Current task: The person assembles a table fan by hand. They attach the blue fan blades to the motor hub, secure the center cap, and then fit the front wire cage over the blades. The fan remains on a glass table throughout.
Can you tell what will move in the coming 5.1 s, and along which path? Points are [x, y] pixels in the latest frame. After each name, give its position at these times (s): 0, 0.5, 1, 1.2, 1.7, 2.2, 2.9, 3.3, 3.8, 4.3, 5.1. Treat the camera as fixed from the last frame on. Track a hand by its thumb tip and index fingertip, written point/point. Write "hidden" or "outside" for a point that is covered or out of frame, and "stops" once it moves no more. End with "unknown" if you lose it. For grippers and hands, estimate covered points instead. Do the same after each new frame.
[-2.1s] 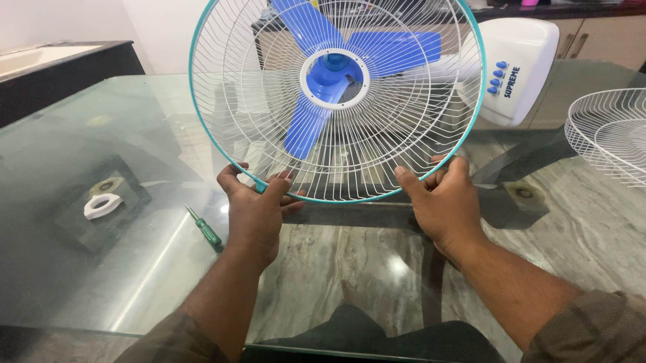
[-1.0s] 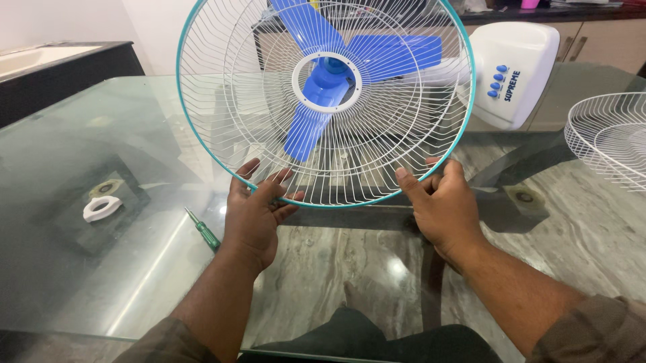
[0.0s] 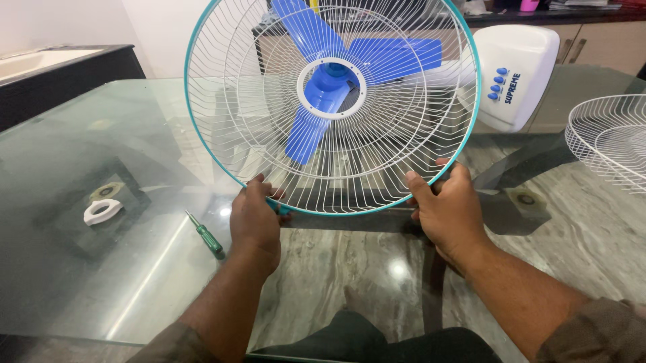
white wire fan cage with teal rim: [331, 88] [333, 86] [315, 93] [310, 96] [313, 96] [313, 97] [278, 71] [265, 59] [226, 62] [248, 32] [333, 51]
left hand: [265, 186]/[266, 175] [274, 198]/[273, 175] [270, 198]/[269, 174] [269, 210]/[264, 173] [268, 212]/[265, 175] [266, 213]/[264, 175] [243, 203]/[233, 161] [240, 186]/[227, 148] [192, 173]/[212, 135] [151, 136]/[184, 150] [293, 168]/[271, 169]
right hand: [409, 175]/[434, 164] [416, 173]/[435, 161] [413, 175]/[429, 159] [407, 177]/[424, 162] [407, 178]/[426, 165] [406, 177]/[426, 167] [352, 203]/[343, 200] [333, 200]/[325, 181] [306, 172]/[348, 161] [318, 97]/[334, 108] [446, 134]/[436, 158]

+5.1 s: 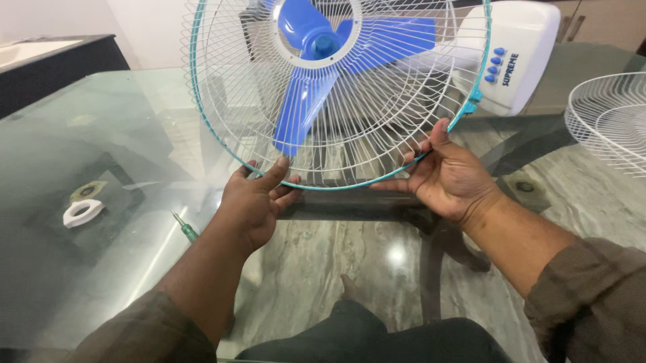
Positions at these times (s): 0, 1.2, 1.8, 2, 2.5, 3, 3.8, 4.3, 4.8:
white wire fan cage with teal rim: [319, 32] [325, 52] [324, 39] [323, 36] [333, 29] [327, 33] stops
left hand: [282, 161]/[260, 162] [264, 145]/[239, 136] [268, 145]/[234, 136] [270, 148]/[235, 140] [284, 170]/[247, 153] [282, 174]/[260, 154] [282, 176]/[249, 161] [282, 175]/[246, 160] [280, 175]/[251, 157]
right hand: [443, 121]/[432, 147] [409, 120]/[417, 128] [411, 120]/[414, 130] [415, 118]/[416, 129] [443, 123]/[436, 138] [438, 124]/[436, 137] [436, 124]/[432, 141] [432, 134]/[432, 137] [430, 132]/[431, 136]

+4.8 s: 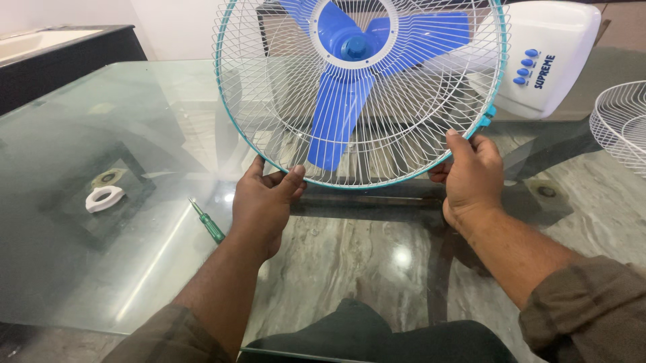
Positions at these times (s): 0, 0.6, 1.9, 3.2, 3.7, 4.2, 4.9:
white wire fan cage with teal rim: [354, 30] [354, 33] [366, 24] [335, 34] [329, 21] [289, 1] [21, 28]
left hand: [300, 170]/[270, 152] [289, 176]/[271, 163] [269, 160]/[269, 153] [249, 152]/[258, 151] [222, 131]/[228, 137] [169, 90]/[144, 104] [19, 37]/outside
right hand: [453, 132]/[453, 136] [466, 143]/[460, 142] [472, 139]/[458, 138] [453, 135]/[437, 136] [435, 140]/[422, 152] [414, 148]/[404, 159] [397, 169]/[398, 171]

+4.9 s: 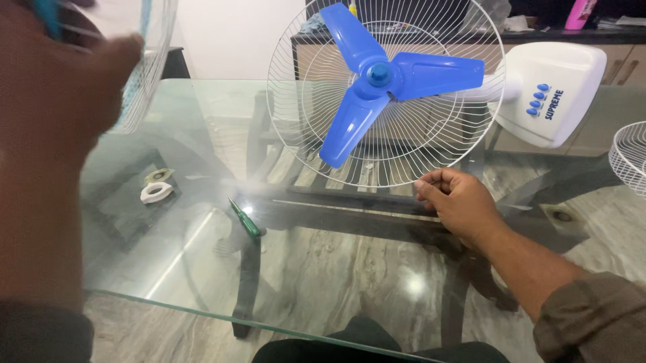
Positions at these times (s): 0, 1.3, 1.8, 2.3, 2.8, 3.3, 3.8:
white wire fan cage with teal rim: [126, 50] [169, 151] [182, 153] stops
left hand: [135, 58]/[104, 51] [212, 186]/[204, 156] [352, 201]/[337, 168] [355, 200]/[334, 160] [356, 199]/[332, 161] [353, 196]/[328, 157] [330, 174]/[309, 160]
right hand: [417, 184]/[417, 186] [402, 204]/[410, 178] [401, 199]/[395, 177] [395, 181]/[387, 175] [382, 160]/[381, 158] [378, 158]/[379, 151] [383, 178]/[387, 160]

